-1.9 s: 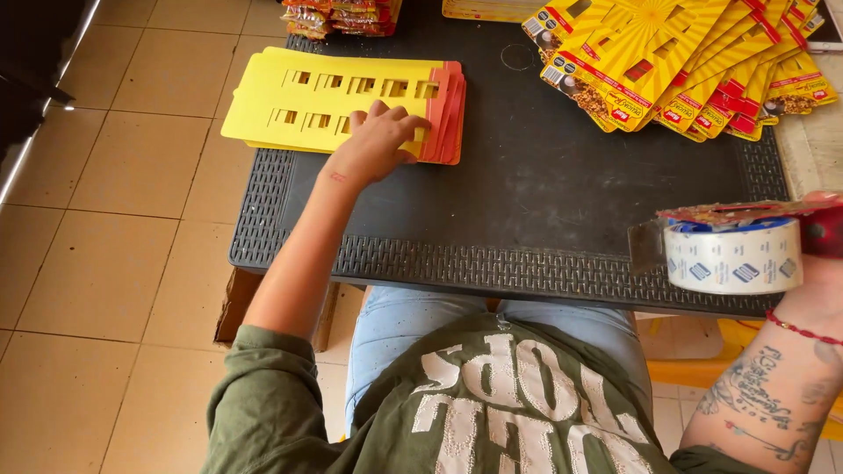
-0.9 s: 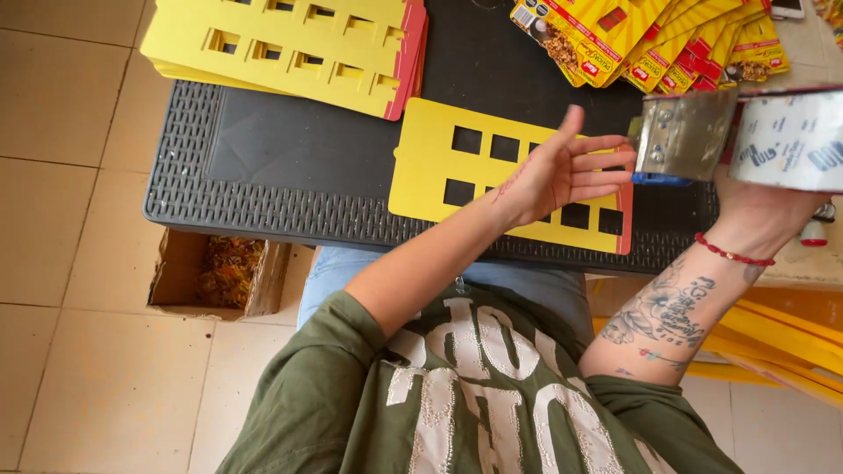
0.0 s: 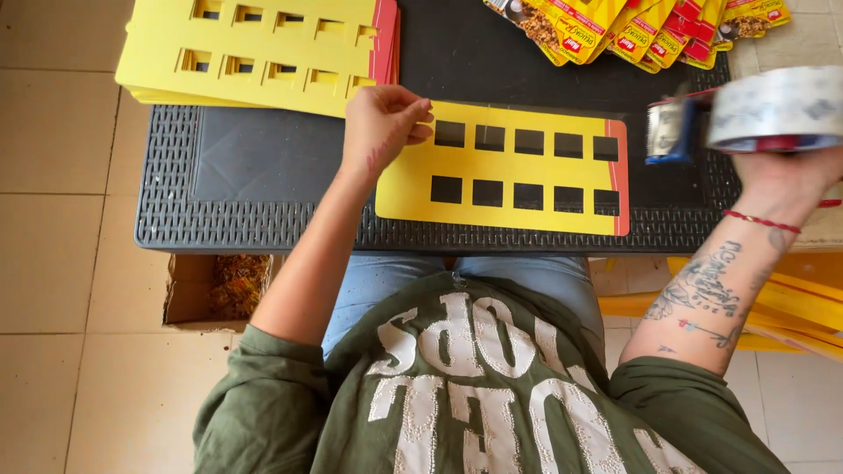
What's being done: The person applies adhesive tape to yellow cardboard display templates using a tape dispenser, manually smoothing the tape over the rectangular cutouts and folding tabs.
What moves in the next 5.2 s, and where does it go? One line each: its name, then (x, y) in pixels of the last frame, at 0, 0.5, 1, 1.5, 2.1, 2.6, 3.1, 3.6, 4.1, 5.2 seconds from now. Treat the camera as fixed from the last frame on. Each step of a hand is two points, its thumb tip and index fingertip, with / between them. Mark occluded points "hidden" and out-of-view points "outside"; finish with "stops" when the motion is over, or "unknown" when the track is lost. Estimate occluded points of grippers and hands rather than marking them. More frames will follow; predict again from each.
tape dispenser with tape roll: (751, 118) (726, 116) (726, 125) (696, 116) (688, 115) (702, 107) (690, 111) (688, 120) (774, 260) (744, 198)
left hand: (427, 98)/(430, 104) (429, 102)/(429, 105) (433, 116)/(399, 85) (429, 121)/(402, 86) (437, 137)/(452, 96) (491, 197)/(484, 125) (491, 197)/(483, 126) (493, 197)/(485, 126) (572, 207)/(584, 174) (410, 173)/(412, 176)
right hand: (834, 108)/(808, 85) (801, 100)/(777, 92) (803, 103)/(780, 91) (774, 89)/(764, 98) (775, 84)/(759, 95) (781, 85)/(770, 98) (797, 75)/(789, 95) (794, 42)/(791, 68) outside (835, 189)/(801, 168)

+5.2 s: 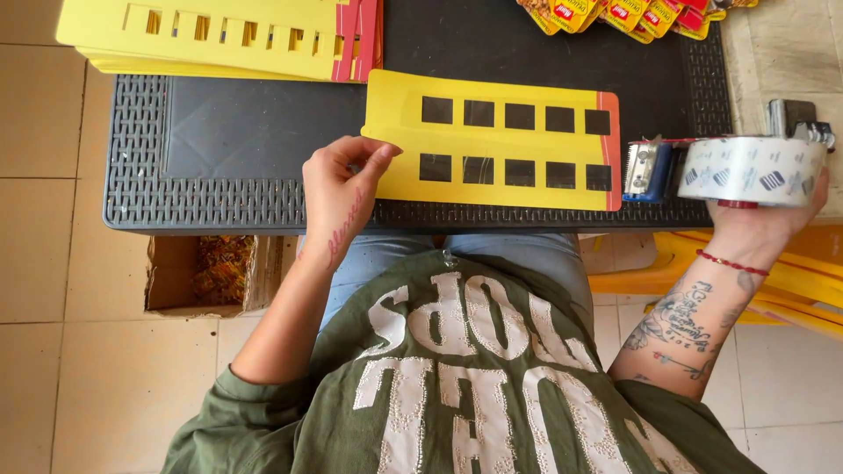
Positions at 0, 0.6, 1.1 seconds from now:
tape dispenser with tape roll: (731, 171) (725, 167) (706, 154)
left hand: (394, 147)/(396, 151) (407, 170)/(380, 142) (392, 167)/(377, 143)
right hand: (821, 160)/(789, 140) (815, 137)/(799, 121) (798, 125)/(788, 130)

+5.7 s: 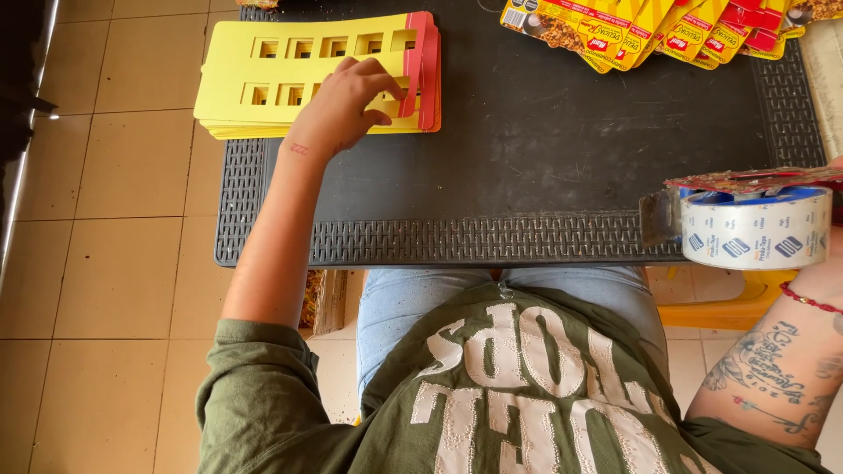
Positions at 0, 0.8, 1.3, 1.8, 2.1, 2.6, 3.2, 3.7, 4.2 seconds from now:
tape dispenser with tape roll: hidden hidden (777, 156) (815, 143) (815, 128) (791, 129) (752, 121) (736, 120) (744, 111)
yellow cardboard template with cutouts: (311, 71) (513, 185) (535, 191) stops
left hand: (387, 121)/(400, 100) (621, 254)/(630, 230) (606, 159)/(618, 159) (472, 140)/(480, 142) (438, 143)/(443, 149) (445, 153)/(445, 155) (449, 159)/(418, 130) (468, 163)/(477, 133) (514, 204)/(497, 143)

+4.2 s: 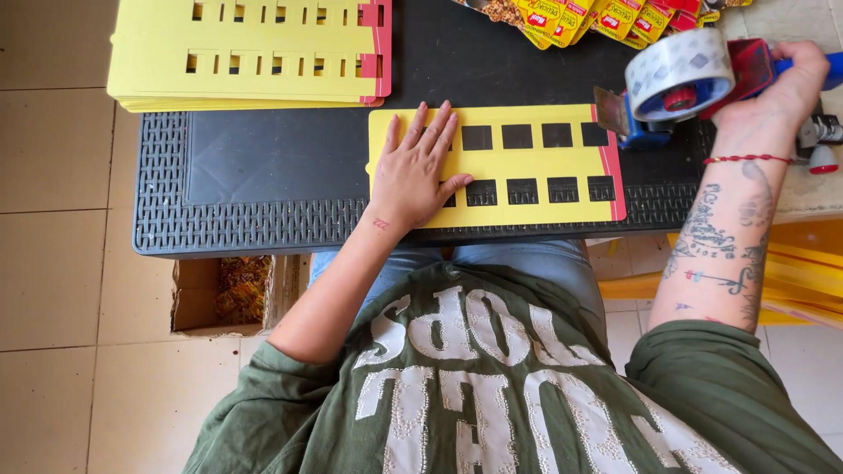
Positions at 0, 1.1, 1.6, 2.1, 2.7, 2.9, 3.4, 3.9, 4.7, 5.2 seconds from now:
tape dispenser with tape roll: (685, 86) (768, 170) (711, 277) (757, 245) (715, 172) (706, 167) (693, 166) (687, 166) (679, 167) (712, 164)
left hand: (474, 176)/(457, 114) (498, 174)/(475, 111) (558, 221)/(584, 204) (479, 191)/(477, 199) (417, 181)/(411, 176) (415, 186)/(407, 186) (410, 192)/(391, 179) (413, 206)/(400, 166) (488, 247)/(451, 207) (498, 233)/(482, 160)
right hand: (779, 41)/(772, 55) outside (779, 191)/(738, 208) (807, 210)/(837, 200) (814, 146)/(794, 141) (807, 137)/(786, 126) (792, 136)/(769, 124) (795, 136)/(766, 117) (787, 139)/(765, 117) (827, 113)/(809, 119)

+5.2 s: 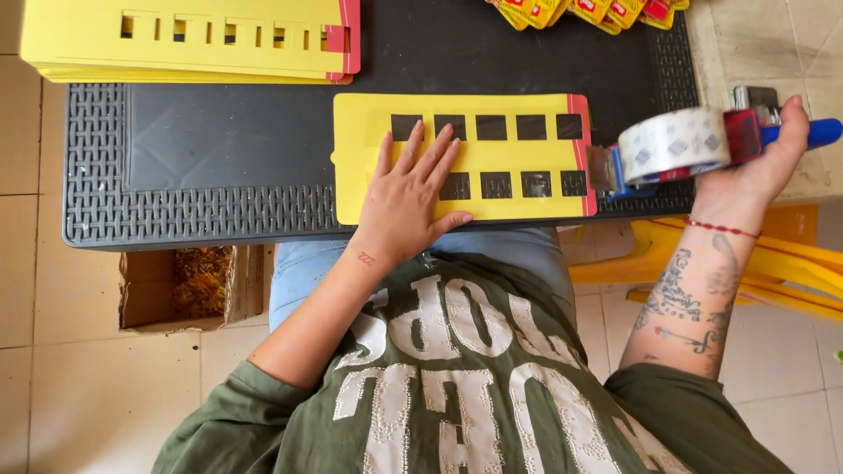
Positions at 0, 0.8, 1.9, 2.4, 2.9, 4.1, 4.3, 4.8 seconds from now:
tape dispenser with tape roll: (685, 149) (704, 118) (656, 80) stops
yellow cardboard template with cutouts: (465, 157) (466, 159) (461, 115) (441, 120) (445, 113) (439, 126) (436, 132) (436, 121)
left hand: (476, 218)/(460, 141) (535, 112)/(502, 77) outside/(449, 18) outside outside outside outside/(407, 1) outside
right hand: (793, 100)/(775, 107) (673, 52)/(698, 26) outside outside outside outside outside outside

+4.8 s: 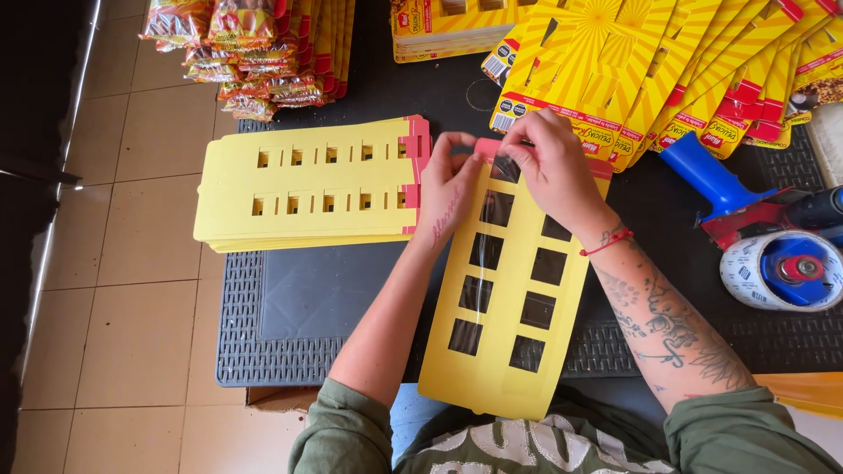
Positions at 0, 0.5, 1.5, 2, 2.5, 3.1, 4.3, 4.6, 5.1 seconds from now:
left hand: (477, 156)/(478, 144) (493, 154)/(495, 156) (485, 152)/(481, 165) (486, 153)/(482, 165) (489, 153)/(485, 165) (490, 152)/(486, 163) (486, 151)/(478, 167) (486, 152)/(478, 170) (490, 155)/(485, 169)
right hand: (504, 142)/(510, 149) (521, 144)/(514, 130) (508, 157)/(517, 163) (515, 144)/(505, 140) (503, 162)/(512, 167) (506, 153)/(515, 160) (519, 135)/(526, 145) (531, 126)/(526, 132) (525, 131)/(531, 139)

